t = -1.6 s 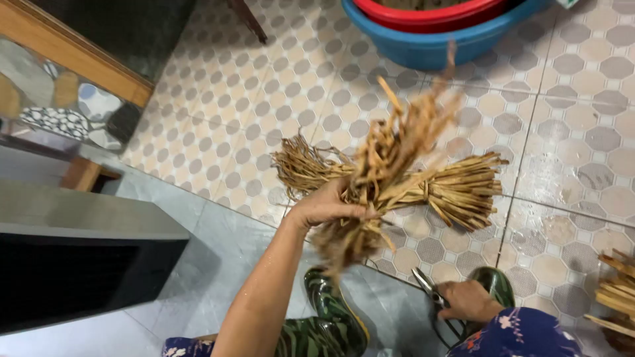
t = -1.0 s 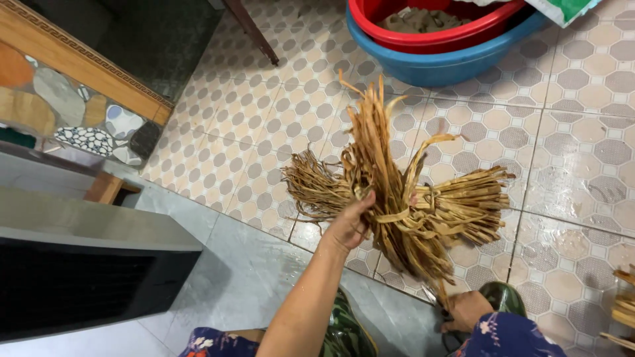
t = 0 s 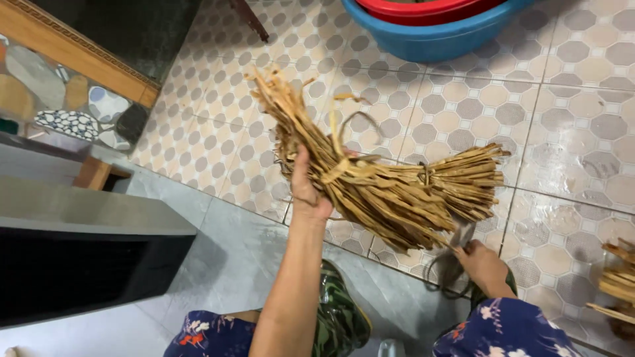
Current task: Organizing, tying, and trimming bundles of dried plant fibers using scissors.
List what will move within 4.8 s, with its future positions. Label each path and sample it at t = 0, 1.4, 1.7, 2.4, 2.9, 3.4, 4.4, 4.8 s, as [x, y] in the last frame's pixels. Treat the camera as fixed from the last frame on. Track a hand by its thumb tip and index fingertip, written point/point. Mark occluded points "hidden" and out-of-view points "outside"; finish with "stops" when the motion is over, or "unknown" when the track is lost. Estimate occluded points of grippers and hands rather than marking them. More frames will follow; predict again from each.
dried fiber bundle tied near its thin ends: [352, 180] [411, 160] [404, 161] [418, 135] [397, 172] [398, 166] [397, 174] [388, 162]
left hand: [306, 145]/[332, 137] [430, 219]/[372, 138] [430, 207]/[418, 187] [429, 176]/[373, 138] [390, 160]/[406, 146] [390, 155]/[404, 154] [427, 206]/[432, 166] [397, 181]/[397, 154]
right hand: [458, 246]/[472, 248] [426, 169]/[402, 143] [430, 160]/[424, 143] [443, 127]/[447, 111] [417, 159]/[428, 135] [439, 153]/[440, 145] [435, 155]/[435, 154] [448, 152]/[444, 158]

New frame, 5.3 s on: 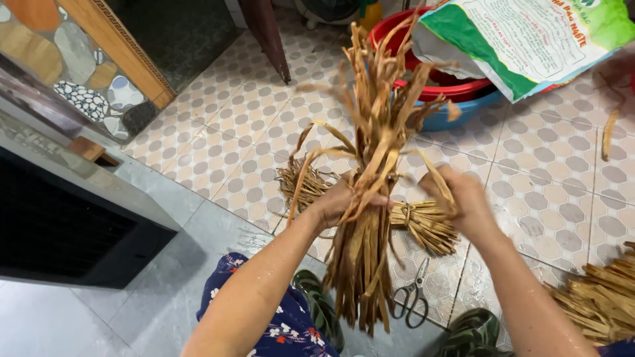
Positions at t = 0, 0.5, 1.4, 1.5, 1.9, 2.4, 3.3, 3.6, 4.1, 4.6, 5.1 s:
dried fiber bundle tied near its thin ends: [372, 188] [376, 189] [379, 183] [376, 179] [309, 160] [288, 141] [259, 137] [271, 133] [387, 159] [407, 259] [415, 253]
dried fiber bundle tied near its thick ends: [389, 213] [389, 213] [389, 213] [389, 213] [389, 213] [389, 213] [362, 167] [418, 138] stops
loose curled fiber strand: hidden hidden hidden hidden hidden [531, 197] [392, 198] [438, 153] [437, 248] [441, 259] [446, 271]
left hand: [384, 205]/[385, 193] [385, 209]/[382, 202] [387, 193]/[379, 193] [379, 184]/[374, 189] [319, 161]/[309, 157] [296, 135]/[292, 134] [271, 127]/[272, 124] [273, 118]/[276, 119] [362, 147]/[371, 142] [376, 260]/[383, 269] [415, 216]/[407, 225]
right hand: [430, 179]/[424, 183] [417, 187]/[408, 199] [390, 200]/[393, 203] [387, 201]/[385, 211] [458, 217]/[444, 227] [583, 220]/[563, 213] [407, 206]/[408, 200] [449, 166]/[445, 162] [446, 260]/[444, 260] [452, 262]/[447, 269] [458, 282]/[457, 279]

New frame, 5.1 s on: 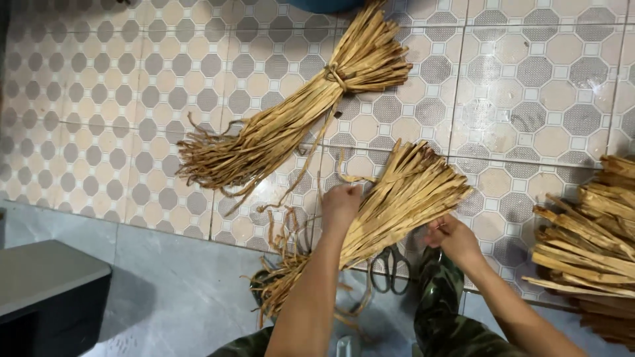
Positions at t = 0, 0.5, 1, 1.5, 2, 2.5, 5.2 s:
dried fiber bundle tied near its thin ends: [375, 220] [375, 220] [377, 221] [364, 205] [373, 210] stops
dark metal scissors: [389, 264] [389, 264] [389, 264] [389, 264] [402, 266] [427, 292] [466, 199]
loose curled fiber strand: [417, 229] [426, 248] [433, 229] [447, 232] [431, 240] [425, 257] [425, 257]
left hand: [360, 184]/[356, 194] [376, 177]/[374, 183] [390, 251]/[377, 199] [387, 232]/[380, 194] [409, 247]/[393, 228] [426, 271]/[407, 254] unknown
right hand: [434, 232]/[433, 229] [426, 242]/[419, 231] [432, 239]/[430, 233] [446, 251]/[445, 246] [425, 269]/[419, 265] [433, 300]/[425, 294] [453, 205]/[452, 188]

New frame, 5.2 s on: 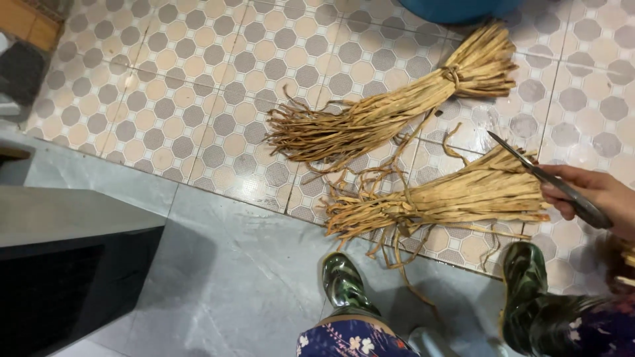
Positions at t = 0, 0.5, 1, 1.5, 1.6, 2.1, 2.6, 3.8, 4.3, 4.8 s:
dark metal scissors: [556, 184] [573, 187] [526, 205] [534, 213] [541, 210] [547, 214] [535, 214] [565, 197] [564, 204] [543, 198]
right hand: [544, 187]/[537, 174] [561, 189]/[551, 178] [528, 222]/[528, 198] [524, 234]/[527, 208] [533, 233]/[536, 207] [535, 234]/[539, 211] [526, 233]/[528, 212] [542, 201]/[541, 193] [537, 202]/[539, 194] [527, 209]/[533, 194]

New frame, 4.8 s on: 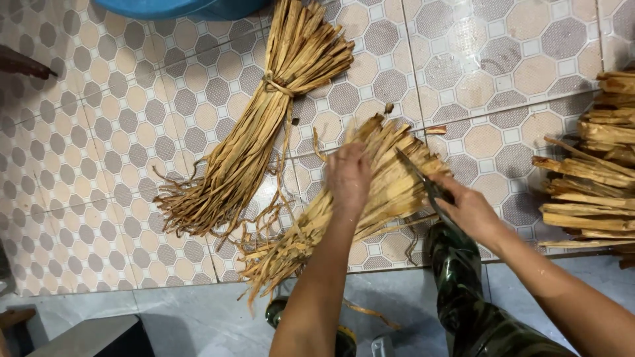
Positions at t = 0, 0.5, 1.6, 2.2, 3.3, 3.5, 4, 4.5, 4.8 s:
dark metal scissors: [432, 188] [432, 189] [443, 194] [445, 197] [449, 187] [450, 198] [458, 214] [455, 219] [448, 211]
left hand: [372, 158]/[368, 149] [365, 155]/[357, 143] [358, 158]/[344, 140] [389, 173]/[386, 172] [388, 174]/[385, 173] [381, 173]/[376, 164] [404, 219]/[409, 204] [385, 179]/[383, 173] [395, 191]/[392, 181]
right hand: [426, 201]/[431, 176] [425, 207]/[432, 185] [435, 197]/[438, 177] [440, 210]/[445, 194] [440, 203]/[443, 182] [444, 209]/[448, 187] [450, 230]/[463, 211] [449, 232]/[460, 214] [442, 225]/[453, 205]

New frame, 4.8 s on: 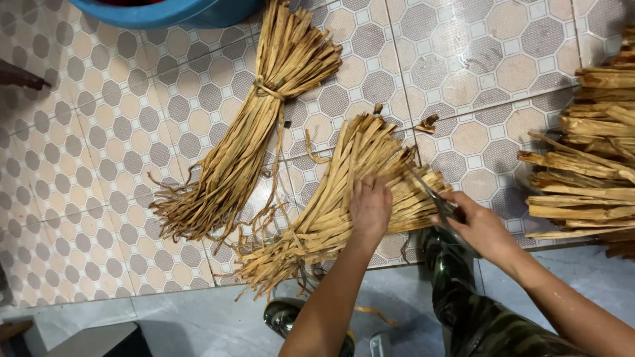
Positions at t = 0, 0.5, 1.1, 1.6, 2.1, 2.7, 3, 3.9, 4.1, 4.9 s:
dark metal scissors: [442, 206] [441, 210] [440, 200] [435, 196] [437, 196] [450, 217] [449, 221] [443, 219] [445, 219] [440, 212]
left hand: [388, 188]/[385, 179] [388, 183]/[377, 169] [386, 182]/[380, 176] [390, 185]/[387, 177] [394, 187]/[388, 177] [376, 173]/[370, 153] [376, 186]/[393, 176] [379, 184]/[375, 177] [381, 185]/[378, 182] [379, 180]/[377, 179]
right hand: [436, 220]/[447, 200] [437, 224]/[448, 203] [430, 221]/[440, 184] [423, 211]/[429, 187] [424, 210]/[432, 184] [440, 231]/[448, 208] [442, 235]/[453, 216] [439, 236]/[448, 216] [438, 235]/[447, 214] [425, 223]/[435, 194]

